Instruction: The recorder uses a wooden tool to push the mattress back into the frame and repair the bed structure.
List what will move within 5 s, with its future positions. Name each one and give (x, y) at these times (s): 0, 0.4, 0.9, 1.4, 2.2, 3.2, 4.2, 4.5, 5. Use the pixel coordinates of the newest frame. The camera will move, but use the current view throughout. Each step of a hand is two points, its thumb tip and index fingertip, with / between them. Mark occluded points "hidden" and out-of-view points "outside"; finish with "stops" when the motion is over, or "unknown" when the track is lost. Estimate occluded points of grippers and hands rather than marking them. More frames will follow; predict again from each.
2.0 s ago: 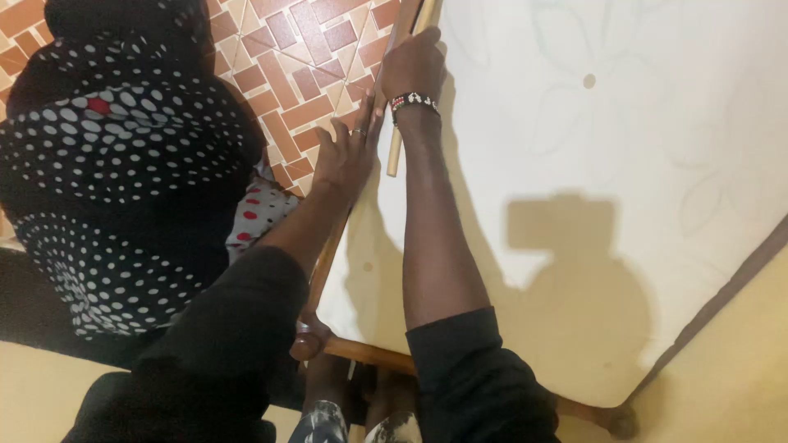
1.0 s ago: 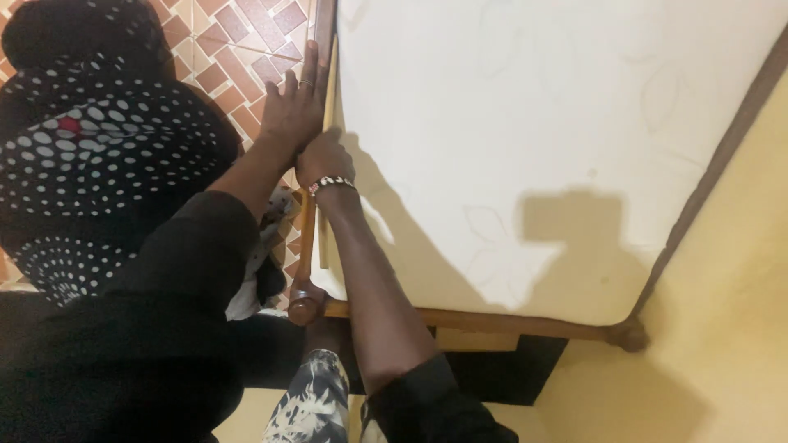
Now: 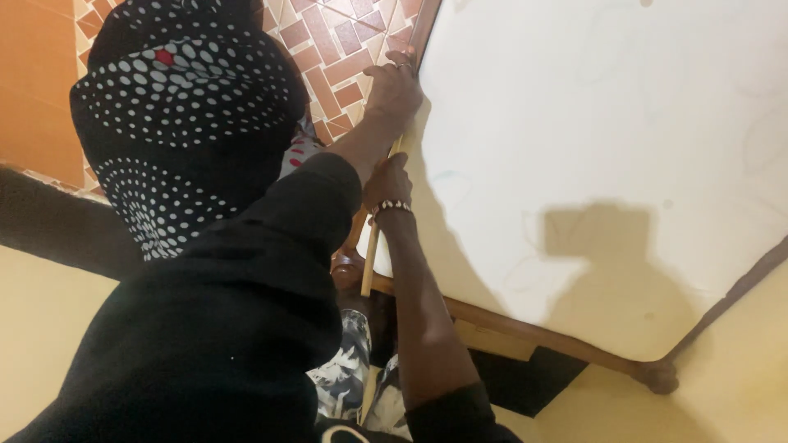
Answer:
flat wooden cooking stick: (385, 185) (371, 216) (366, 231) (355, 246) (357, 250) (386, 312) (396, 189) (402, 177) (402, 172)
right hand: (370, 179)/(392, 167) (355, 223)/(376, 210) (346, 240)/(370, 228) (331, 256)/(357, 239) (341, 258)/(364, 254) (364, 278)/(380, 276) (388, 175)/(399, 180) (397, 162)/(409, 162) (397, 153)/(407, 155)

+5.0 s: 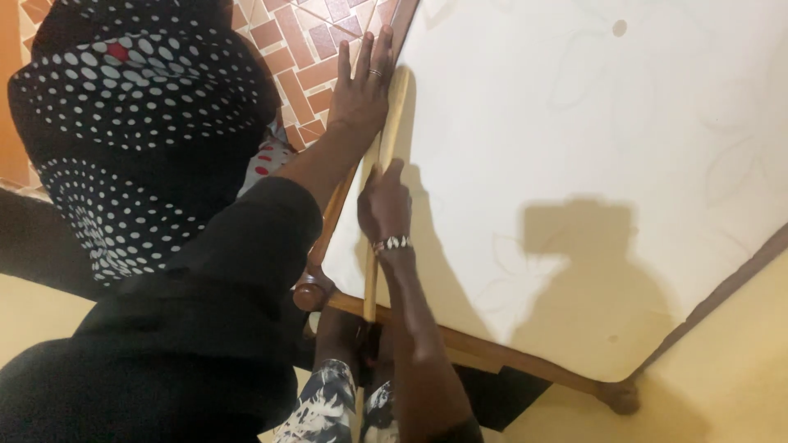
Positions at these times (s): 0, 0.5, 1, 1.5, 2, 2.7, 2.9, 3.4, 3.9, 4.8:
flat wooden cooking stick: (382, 187) (389, 161) (409, 138) (422, 57) (445, 25) (438, 10) outside outside outside (439, 24)
left hand: (380, 89)/(389, 46) (381, 88)/(393, 38) (371, 98)/(401, 10) (400, 24)/outside (415, 19)/outside (407, 25)/outside (411, 29)/outside (408, 25)/outside (387, 48)/(406, 9) (412, 54)/(414, 17)
right hand: (377, 167)/(387, 169) (384, 143)/(397, 144) (401, 122)/(413, 121) (406, 34)/outside outside outside outside outside outside outside

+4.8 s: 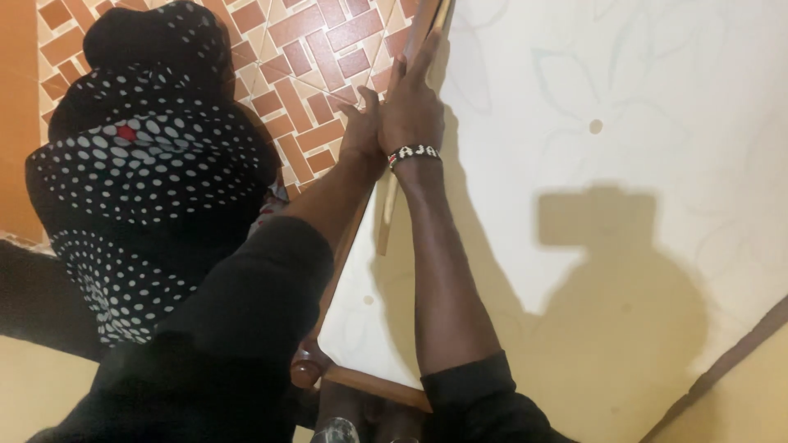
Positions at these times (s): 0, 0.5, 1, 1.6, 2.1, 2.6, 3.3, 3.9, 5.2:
flat wooden cooking stick: (409, 123) (370, 243) (366, 303) (351, 334) (329, 369) (317, 401) (321, 405) (342, 417) (434, 429)
left hand: (389, 138)/(390, 106) (366, 171)/(401, 102) (368, 212)/(387, 179) (359, 257)/(363, 192) (348, 233)/(357, 203) (340, 231)/(352, 200) (345, 243)/(355, 210) (346, 292)/(353, 256) (363, 322)/(361, 296)
right hand: (384, 68)/(440, 28) (355, 230)/(396, 182) (357, 287)/(391, 238) (341, 300)/(365, 263) (299, 372)/(352, 306) (299, 389)/(334, 327) (312, 391)/(340, 334) (328, 401)/(353, 344) (400, 408)/(417, 410)

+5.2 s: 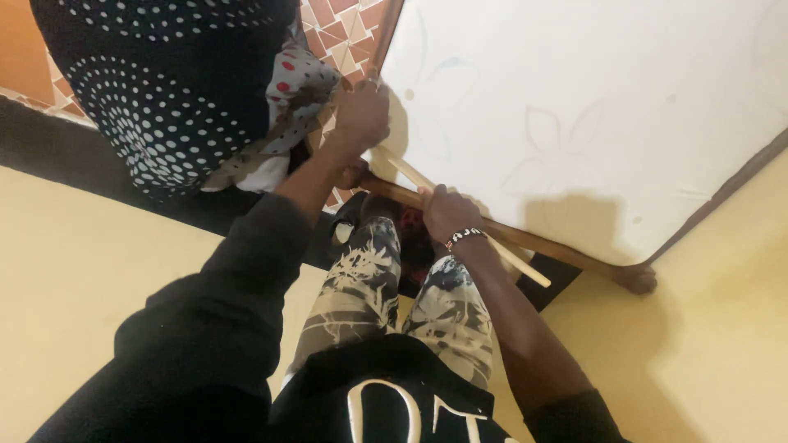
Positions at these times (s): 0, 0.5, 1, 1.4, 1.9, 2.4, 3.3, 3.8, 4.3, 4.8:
flat wooden cooking stick: (456, 213) (459, 228) (471, 244) (470, 231) (491, 248) (509, 261) (523, 274) (508, 275) (512, 282) (535, 282)
left hand: (384, 119)/(381, 93) (374, 192)/(373, 169) (399, 213)/(392, 190) (418, 219)/(407, 178) (429, 231)/(404, 180) (436, 223)/(405, 178) (477, 254)/(439, 213) (457, 259)/(442, 214) (455, 264)/(443, 209) (476, 255)/(465, 212)
right hand: (423, 188)/(438, 202) (414, 205)/(439, 216) (426, 221)/(452, 233) (447, 219)/(459, 223) (465, 237)/(482, 244) (485, 251)/(500, 246) (499, 263)/(506, 256) (482, 259)/(494, 264) (488, 265)/(501, 265) (510, 262)/(521, 267)

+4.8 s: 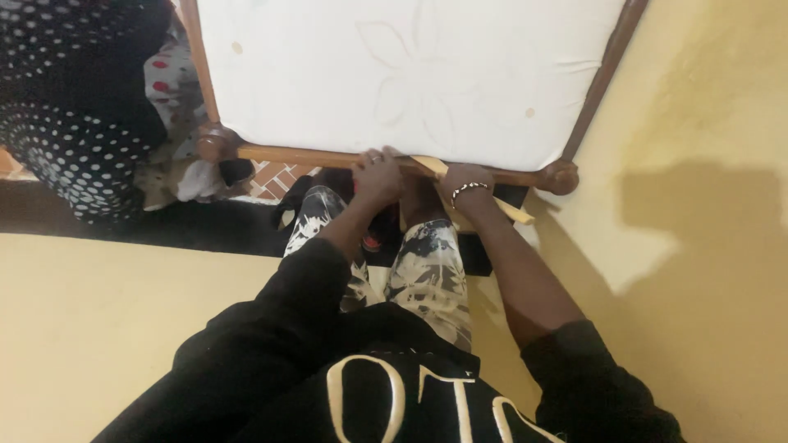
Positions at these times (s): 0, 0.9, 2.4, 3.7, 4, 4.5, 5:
flat wooden cooking stick: (468, 187) (399, 176) (331, 139) (441, 168) (477, 175) (499, 197) (500, 200)
left hand: (408, 183)/(384, 143) (428, 185)/(418, 184) (356, 157)/(349, 150) (463, 182)/(450, 173) (499, 199)/(482, 184) (513, 220)/(505, 194) (526, 211)/(521, 194)
right hand: (435, 174)/(452, 179) (396, 190)/(375, 184) (325, 135)/(316, 138) (461, 174)/(445, 180) (515, 183)/(495, 186) (535, 200)/(514, 197) (527, 206)/(511, 199)

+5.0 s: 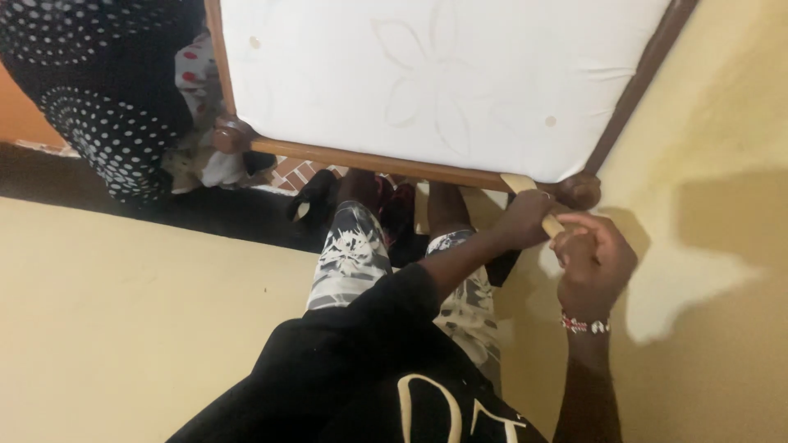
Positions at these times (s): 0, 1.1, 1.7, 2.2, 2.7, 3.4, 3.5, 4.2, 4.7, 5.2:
flat wooden cooking stick: (547, 218) (507, 192) (426, 178) (419, 150) (388, 150) (347, 152) (346, 157) (355, 174) (399, 183) (407, 195)
left hand: (570, 231)/(567, 213) (523, 211)/(517, 213) (446, 207)/(455, 191) (440, 178)/(437, 170) (407, 177)/(406, 161) (370, 165)/(361, 161) (372, 166)/(358, 164) (379, 193)/(370, 181) (416, 192)/(404, 175) (426, 199)/(417, 184)
right hand: (581, 231)/(564, 221) (482, 193)/(469, 184) (383, 176)/(375, 174) (393, 153)/(384, 150) (365, 158)/(357, 155) (339, 169)/(332, 172) (341, 174)/(332, 176) (363, 174)/(350, 176) (422, 193)/(406, 188) (426, 208)/(410, 199)

